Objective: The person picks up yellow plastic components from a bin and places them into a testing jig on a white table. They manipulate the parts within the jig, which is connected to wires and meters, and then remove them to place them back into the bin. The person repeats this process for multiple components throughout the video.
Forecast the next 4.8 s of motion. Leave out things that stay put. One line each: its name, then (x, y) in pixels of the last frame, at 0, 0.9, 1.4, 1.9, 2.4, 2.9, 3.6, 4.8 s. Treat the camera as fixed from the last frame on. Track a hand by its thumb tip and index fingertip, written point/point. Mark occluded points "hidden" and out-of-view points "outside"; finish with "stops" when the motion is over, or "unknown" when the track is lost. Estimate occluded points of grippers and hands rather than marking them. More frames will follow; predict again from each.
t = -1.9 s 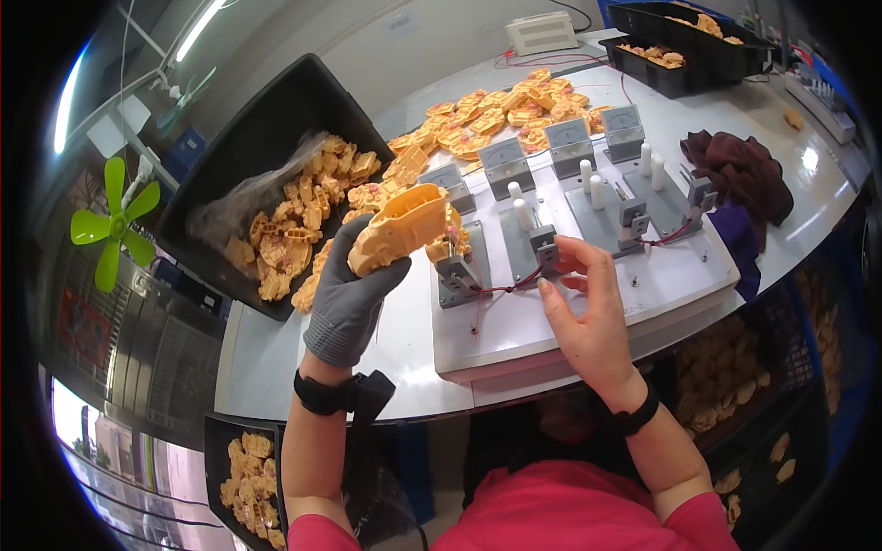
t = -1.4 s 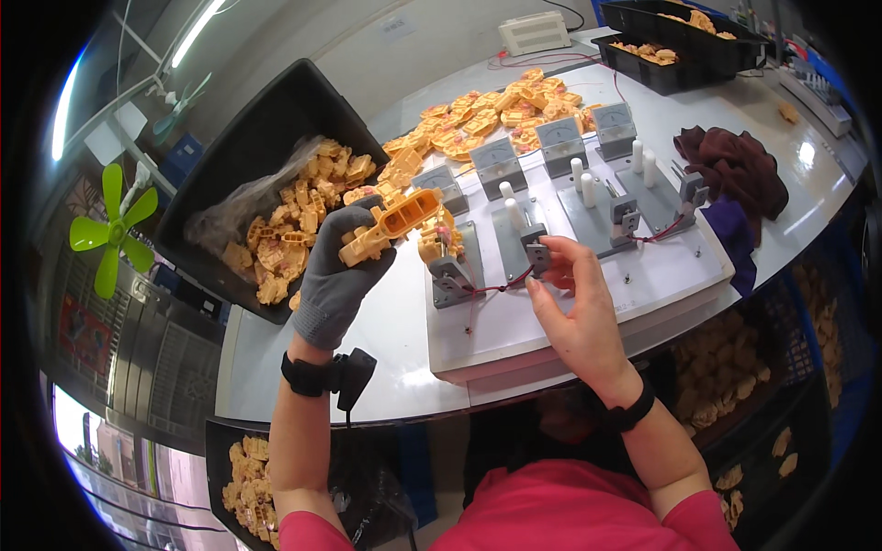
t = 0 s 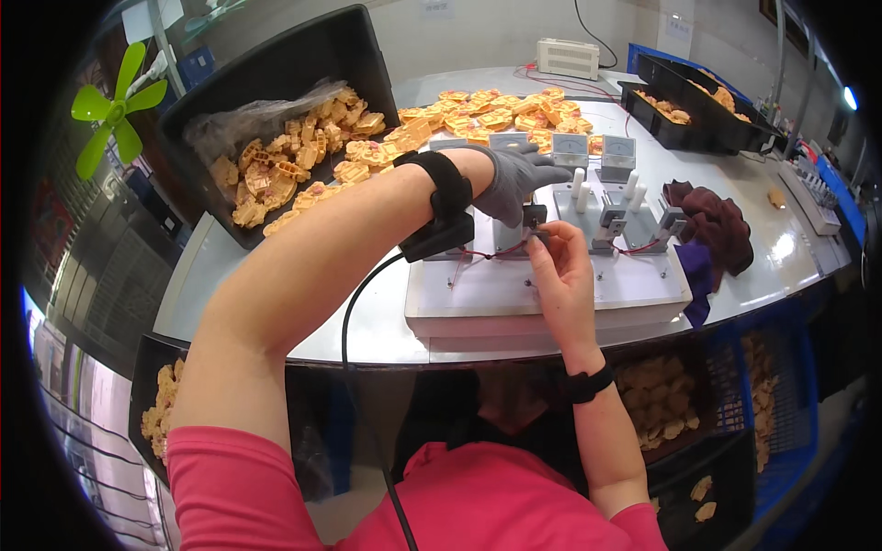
yellow plastic gearbox component: hidden (392, 181) (390, 206) (333, 245) (348, 305) stops
left hand: (516, 220)/(566, 179) (376, 211)/(377, 175) (385, 228)/(388, 197) (305, 252)/(317, 243) (333, 312)/(332, 288) (344, 327)/(337, 294) (344, 323)/(341, 297) (345, 324)/(331, 294)
right hand: (531, 245)/(538, 229) (523, 280)/(530, 261) (521, 282)/(533, 272) (542, 277)/(537, 278) (531, 282)/(533, 279) (533, 281)/(536, 279) (511, 179)/(520, 153) (508, 212)/(522, 200)

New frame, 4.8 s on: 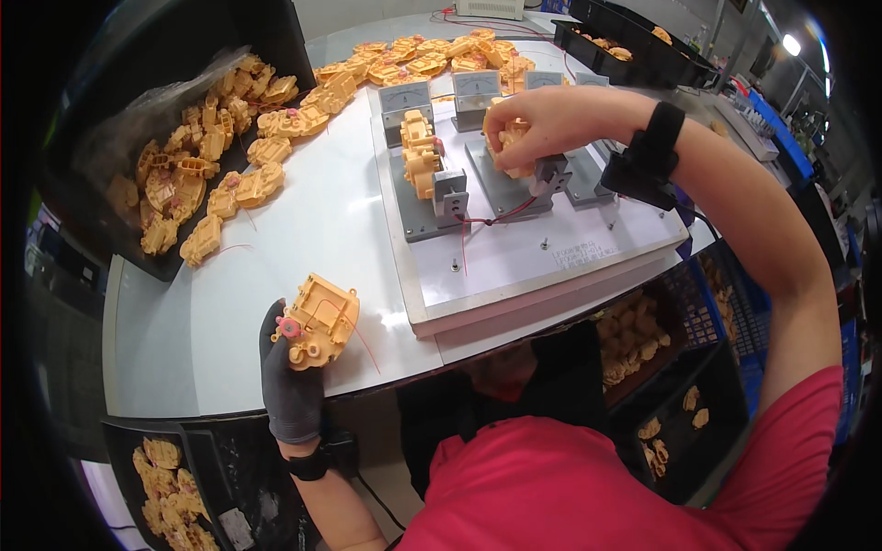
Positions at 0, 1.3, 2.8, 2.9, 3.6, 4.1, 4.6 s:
yellow plastic gearbox component: (318, 322) (488, 125) (515, 111) (519, 111) (583, 74) (561, 86) (582, 120)
left hand: (317, 344)/(287, 312) (421, 96)/(473, 120) (464, 81)/(512, 126) (468, 80)/(515, 125) (599, 95)/(570, 49) (588, 114)/(548, 69) (600, 132)/(557, 101)
right hand: (502, 166)/(506, 149) (625, 192)/(628, 171) (606, 206)/(620, 167) stops

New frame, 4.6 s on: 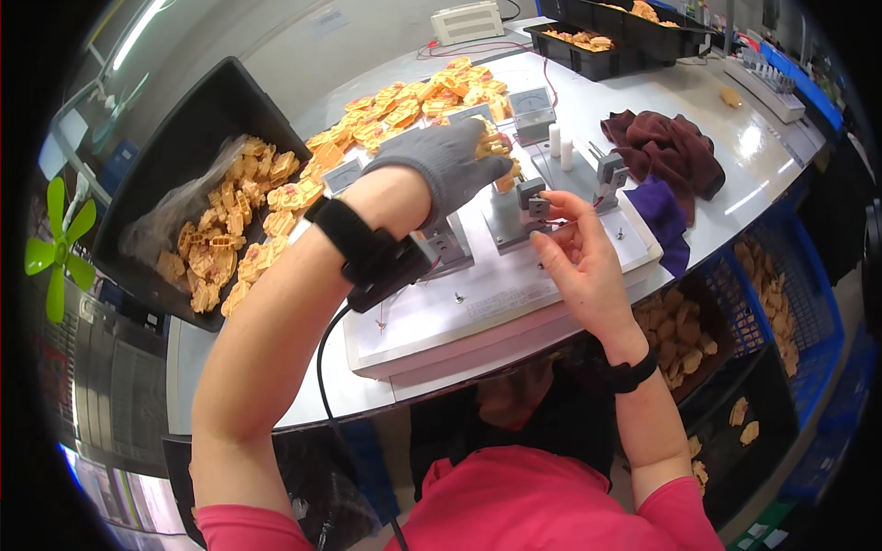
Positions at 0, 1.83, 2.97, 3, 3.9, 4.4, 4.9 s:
yellow plastic gearbox component: (496, 154) (505, 169) (511, 166) (511, 164) (509, 163) (512, 165) (503, 165)
left hand: (507, 165)/(473, 140) (303, 374)/(296, 360) stops
right hand: (537, 238)/(544, 197) (587, 234)/(584, 229) (497, 136)/(520, 136) (495, 136)/(521, 138) (492, 143)/(526, 141) (534, 144)/(552, 143) (500, 169)/(519, 134)

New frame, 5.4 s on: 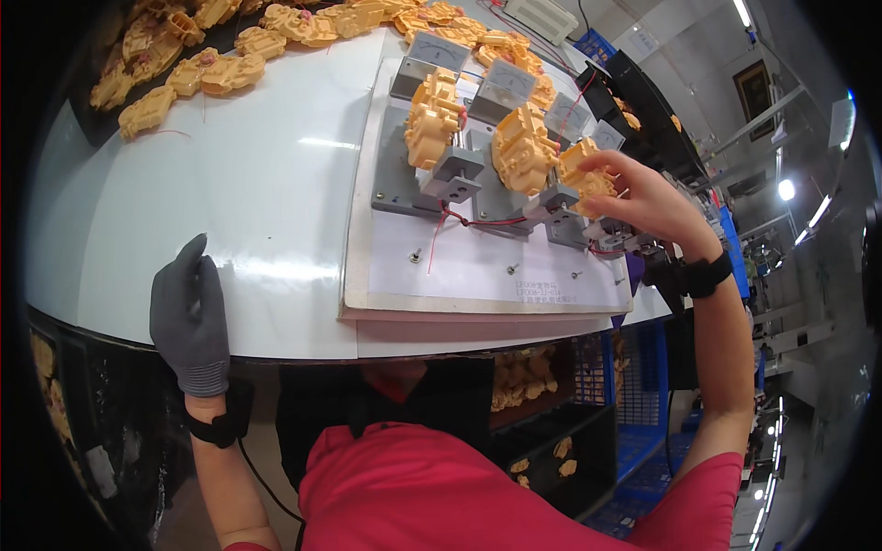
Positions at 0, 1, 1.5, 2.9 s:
right hand: (587, 203)/(585, 171) (619, 182)/(615, 162) (644, 185)/(637, 180) (591, 191)/(589, 180)

